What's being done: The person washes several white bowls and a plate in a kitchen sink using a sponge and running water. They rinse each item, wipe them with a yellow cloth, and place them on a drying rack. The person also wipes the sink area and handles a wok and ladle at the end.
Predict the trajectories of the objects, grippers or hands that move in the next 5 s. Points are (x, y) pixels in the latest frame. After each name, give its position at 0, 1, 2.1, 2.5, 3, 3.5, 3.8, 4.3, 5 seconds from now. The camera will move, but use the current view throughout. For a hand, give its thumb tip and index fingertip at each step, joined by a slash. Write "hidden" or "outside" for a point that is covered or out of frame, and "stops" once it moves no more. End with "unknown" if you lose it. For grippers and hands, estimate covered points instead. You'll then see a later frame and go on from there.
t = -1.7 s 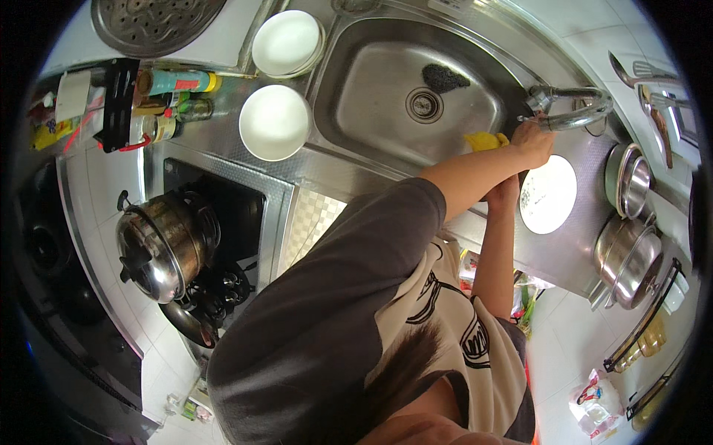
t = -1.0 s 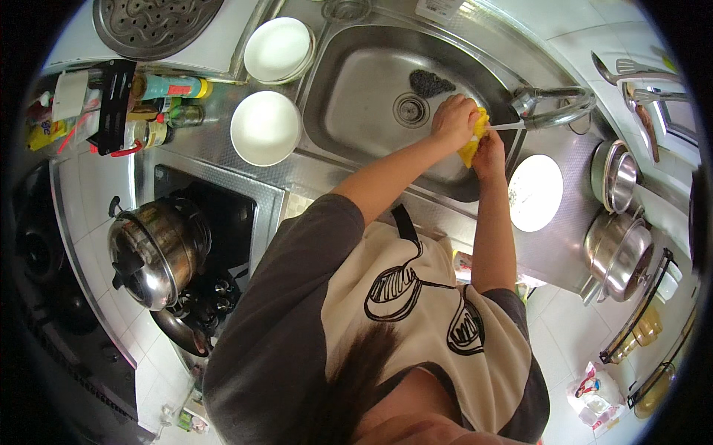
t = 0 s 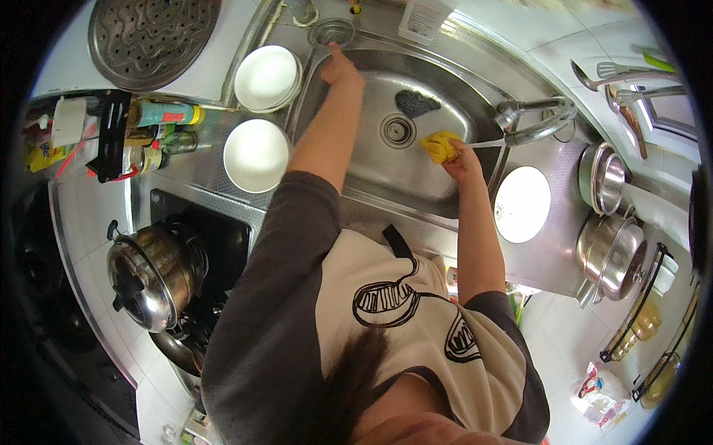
yellow cloth: (441, 146) (453, 150) (441, 153) (451, 153) (464, 154) (438, 138) (448, 138) (454, 157) (460, 159)
metal sink strainer: (332, 33) (398, 131) stops
left hand: (334, 46)/(344, 58) (452, 134)/(448, 139) (479, 165)/(471, 164) (478, 152)/(467, 154) (472, 117)/(454, 124) (488, 159)/(468, 158) (471, 184)/(470, 171) (462, 139)/(458, 132) (468, 135)/(455, 142)
right hand: (450, 138)/(447, 135) (466, 141)/(456, 135) (456, 141)/(446, 140) (470, 137)/(460, 135) (473, 151)/(464, 151) (458, 136)/(445, 129) (461, 144)/(451, 134) (468, 148)/(458, 143) (464, 139)/(453, 134)

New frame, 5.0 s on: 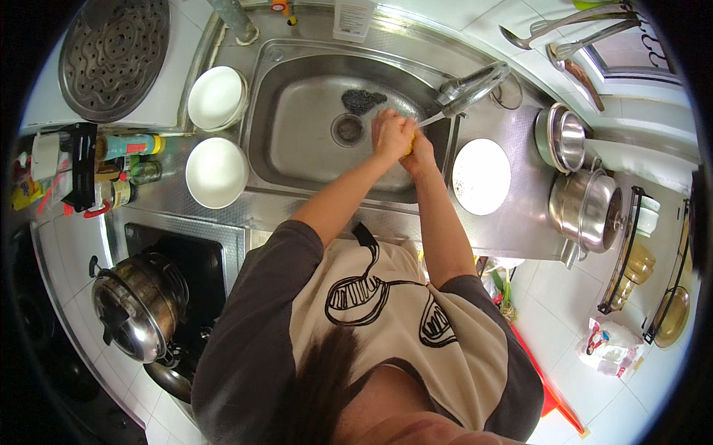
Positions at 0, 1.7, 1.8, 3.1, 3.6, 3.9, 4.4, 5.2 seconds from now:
yellow cloth: (410, 145) (405, 136) (403, 139) (390, 125) (406, 156) (398, 156) (405, 159) (400, 155)
left hand: (413, 120)/(402, 129) (409, 131)/(405, 127) (406, 126)/(402, 125) (399, 130)/(399, 126) (422, 169)/(416, 168) (413, 166)/(406, 160) (417, 170)/(411, 176) (401, 162)/(396, 153)
right hand: (412, 125)/(400, 122) (442, 124)/(447, 117) (445, 122)/(449, 117) (400, 144)/(396, 130) (393, 132)/(379, 128) (396, 123)/(388, 128) (410, 121)/(389, 121) (421, 132)/(415, 128)

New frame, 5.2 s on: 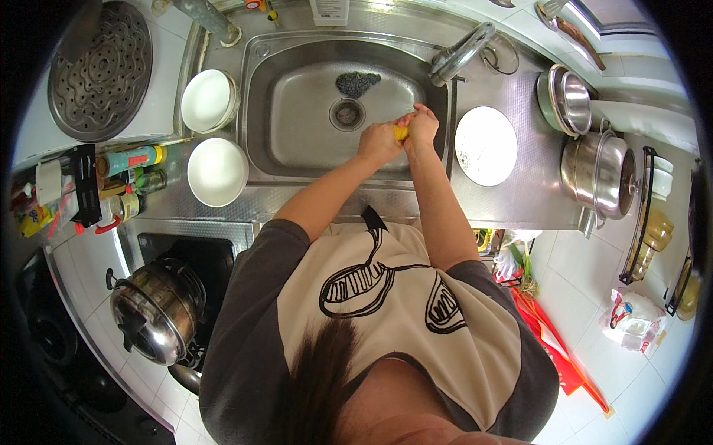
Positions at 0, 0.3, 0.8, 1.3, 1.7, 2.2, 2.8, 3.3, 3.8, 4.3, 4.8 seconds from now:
yellow cloth: (400, 132) (408, 135) (404, 140) (411, 128) (413, 149) (422, 139) (387, 123) (376, 135) (367, 149) (420, 132) (431, 110)
large white bowl with red logo: (217, 171) (217, 171) (217, 171) (217, 171) (216, 173) (271, 138) (377, 103) (388, 108) (381, 113) (383, 115) (372, 130)
left hand: (401, 139)/(396, 131) (404, 143)/(398, 132) (398, 151)/(386, 139) (332, 124)/(335, 126) (230, 176)/(248, 167) (260, 157)/(232, 149) (331, 111)/(339, 103) (357, 118)/(335, 92) (353, 122)/(337, 98) (330, 95)/(332, 86) (317, 102)/(347, 104)
right hand: (418, 107)/(412, 104) (420, 113)/(415, 108) (400, 141)/(398, 128) (420, 133)/(422, 117) (432, 135)/(424, 134) (439, 140)/(442, 131) (338, 164)/(353, 124) (357, 160)/(362, 156) (368, 164)/(369, 155) (403, 117)/(396, 115) (436, 111)/(421, 117)

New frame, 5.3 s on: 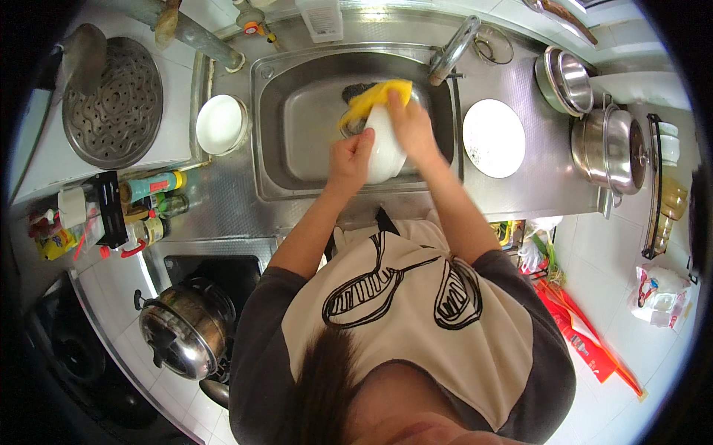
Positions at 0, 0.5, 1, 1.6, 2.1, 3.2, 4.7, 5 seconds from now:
yellow cloth: (377, 100) (380, 176) (397, 177) (467, 196) (469, 195) (469, 195) (474, 186) (475, 166)
large white bowl with red logo: (381, 145) (373, 128) (388, 124) (446, 166) (560, 124) (570, 81) stops
small white bowl: (219, 123) (219, 123) (219, 123) (219, 123) (219, 123) (219, 123) (247, 88) (301, 79)
left hand: (367, 131)/(370, 149) (351, 136)/(365, 141) (386, 156)/(378, 159) (434, 201)/(419, 198) (501, 162)/(523, 141) (256, 158)/(263, 163) (216, 121)/(236, 81) (265, 101)/(266, 62)
right hand: (381, 102)/(383, 98) (407, 126)/(373, 122) (434, 155)/(406, 147) (487, 182)/(483, 184) (559, 141)/(559, 138) (572, 97)/(579, 101) (489, 189)/(485, 179) (488, 198)/(477, 179)

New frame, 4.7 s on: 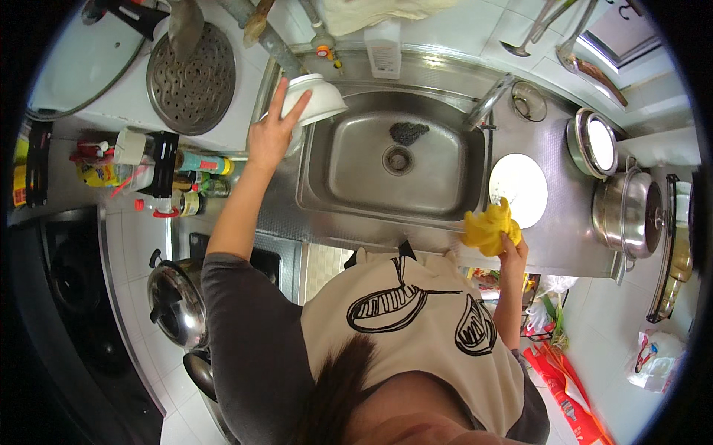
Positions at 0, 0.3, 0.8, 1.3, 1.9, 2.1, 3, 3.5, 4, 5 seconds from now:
yellow cloth: (490, 228) (488, 199) (455, 201) (447, 206) (437, 185) (422, 192) (441, 190) (432, 201) (424, 212) (482, 183)
small white bowl: (312, 100) (359, 104) (449, 179) (442, 179) (451, 170) (443, 175) (455, 175) (436, 185) (440, 189) (439, 179)
left hand: (279, 121)/(305, 92) (324, 115)/(332, 82) (415, 176)/(427, 150) (420, 177)/(428, 156) (435, 170)/(433, 148) (425, 164)/(429, 148) (437, 171)/(435, 158) (425, 176)/(429, 154) (431, 180)/(432, 174) (408, 150)/(439, 157)
right hand: (505, 235)/(503, 225) (498, 233)/(491, 216) (412, 209)/(430, 174) (422, 212)/(423, 203) (425, 204)/(431, 193) (416, 216)/(421, 198) (431, 208)/(436, 189) (434, 217)/(430, 202) (431, 230)/(434, 216) (483, 184)/(467, 168)

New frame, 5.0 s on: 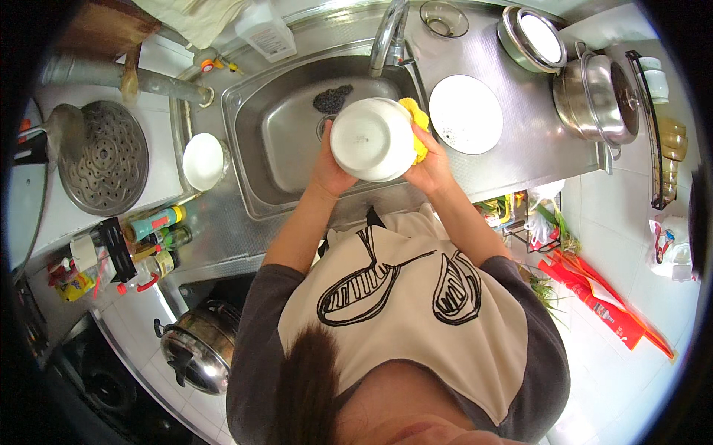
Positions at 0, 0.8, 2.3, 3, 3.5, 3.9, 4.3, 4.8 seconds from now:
yellow cloth: (416, 127) (434, 120) (536, 177) (536, 196) (533, 187) (490, 186) (404, 187) (438, 188)
small white bowl: (372, 139) (419, 168) (652, 83) hidden (652, 66) stops
white bowl with green pattern: (204, 161) (204, 161) (204, 161) (204, 161) (204, 161) (204, 161) (204, 161) (234, 124)
left hand: (327, 124)/(363, 116) (399, 172)/(387, 188) (657, 96)/(644, 61) unknown
right hand: (420, 126)/(397, 116) (436, 133)/(424, 135) (546, 174)/(536, 163) (543, 192)/(534, 183) (534, 201)/(529, 185) (502, 207)/(491, 175) (435, 204)/(417, 173) (478, 196)/(452, 167)

